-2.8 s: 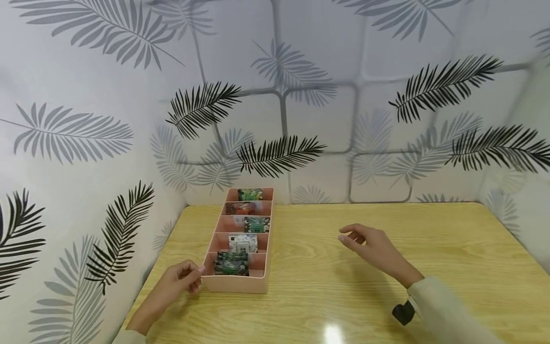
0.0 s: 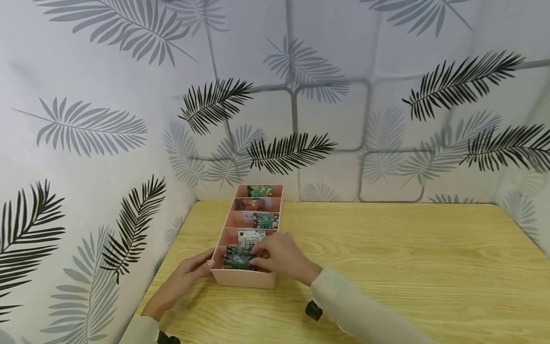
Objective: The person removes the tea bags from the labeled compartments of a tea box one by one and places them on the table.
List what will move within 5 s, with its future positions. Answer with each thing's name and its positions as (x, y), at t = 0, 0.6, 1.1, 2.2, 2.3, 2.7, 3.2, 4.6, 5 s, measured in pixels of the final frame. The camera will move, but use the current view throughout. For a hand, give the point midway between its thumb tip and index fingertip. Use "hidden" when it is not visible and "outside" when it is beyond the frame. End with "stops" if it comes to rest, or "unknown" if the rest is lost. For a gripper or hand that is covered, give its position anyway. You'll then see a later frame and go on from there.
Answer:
dark green tea bag: (240, 264) (236, 264) (242, 259) (291, 224) (296, 221) (314, 214) (325, 214) (312, 218) (309, 220)
right hand: (254, 253) (249, 257) (256, 244) (305, 208) (310, 207) (324, 200) (334, 200) (319, 203) (316, 205)

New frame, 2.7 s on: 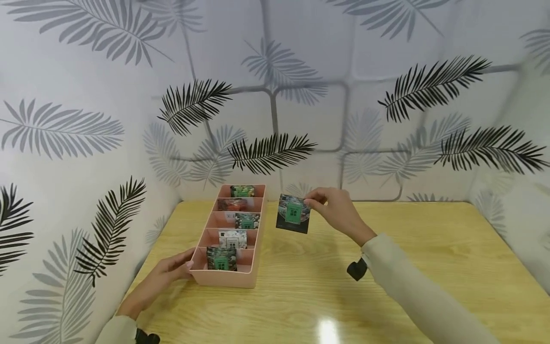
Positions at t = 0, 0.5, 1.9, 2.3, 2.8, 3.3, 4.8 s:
dark green tea bag: (293, 214) (304, 213) (291, 218) (288, 219) (281, 219) stops
right hand: (303, 200) (314, 200) (301, 203) (299, 205) (292, 205) stops

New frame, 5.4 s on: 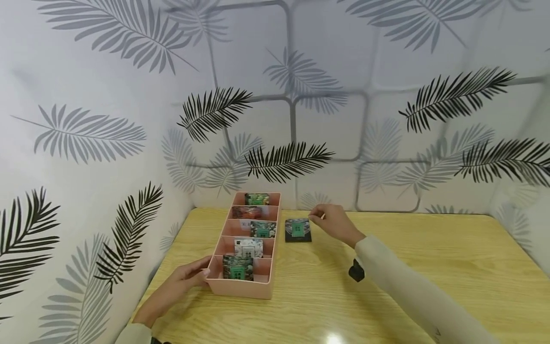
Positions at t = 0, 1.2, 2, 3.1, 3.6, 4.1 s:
right hand: (308, 214) (273, 238) (252, 253) (248, 261) stops

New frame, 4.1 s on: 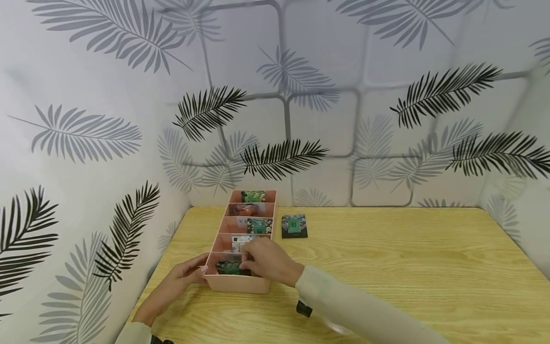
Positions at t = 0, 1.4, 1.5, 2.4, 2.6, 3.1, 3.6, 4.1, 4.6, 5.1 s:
dark green tea bag: (232, 268) (251, 244) (254, 242) (277, 229) (281, 229) (292, 227) (303, 224) (313, 223) (321, 223) (327, 226)
right hand: (246, 259) (258, 225) (261, 223) (284, 211) (288, 210) (298, 209) (308, 207) (317, 207) (324, 208) (331, 210)

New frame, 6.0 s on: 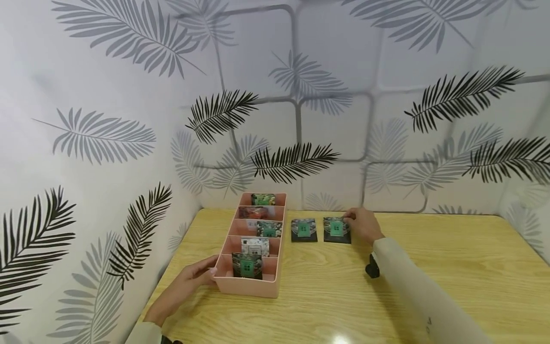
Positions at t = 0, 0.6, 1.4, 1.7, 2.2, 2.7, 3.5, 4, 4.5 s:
right hand: (340, 215) (342, 212) (329, 210) (318, 214) (299, 225) (280, 237) (258, 253) (258, 258) (252, 258)

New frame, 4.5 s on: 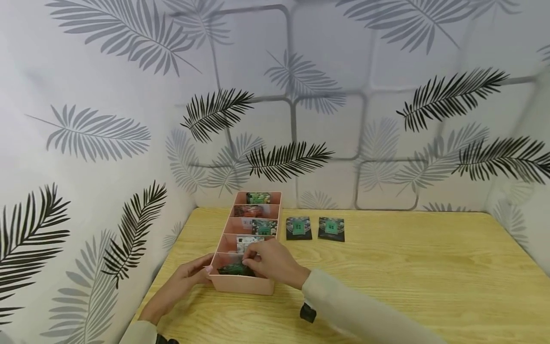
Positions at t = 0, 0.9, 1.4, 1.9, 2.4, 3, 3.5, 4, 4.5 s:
dark green tea bag: (236, 270) (240, 262) (249, 248) (262, 238) (279, 233) (301, 228) (315, 228) (330, 228) (348, 227)
right hand: (247, 255) (252, 245) (262, 230) (275, 223) (290, 219) (311, 214) (324, 215) (338, 214) (354, 213)

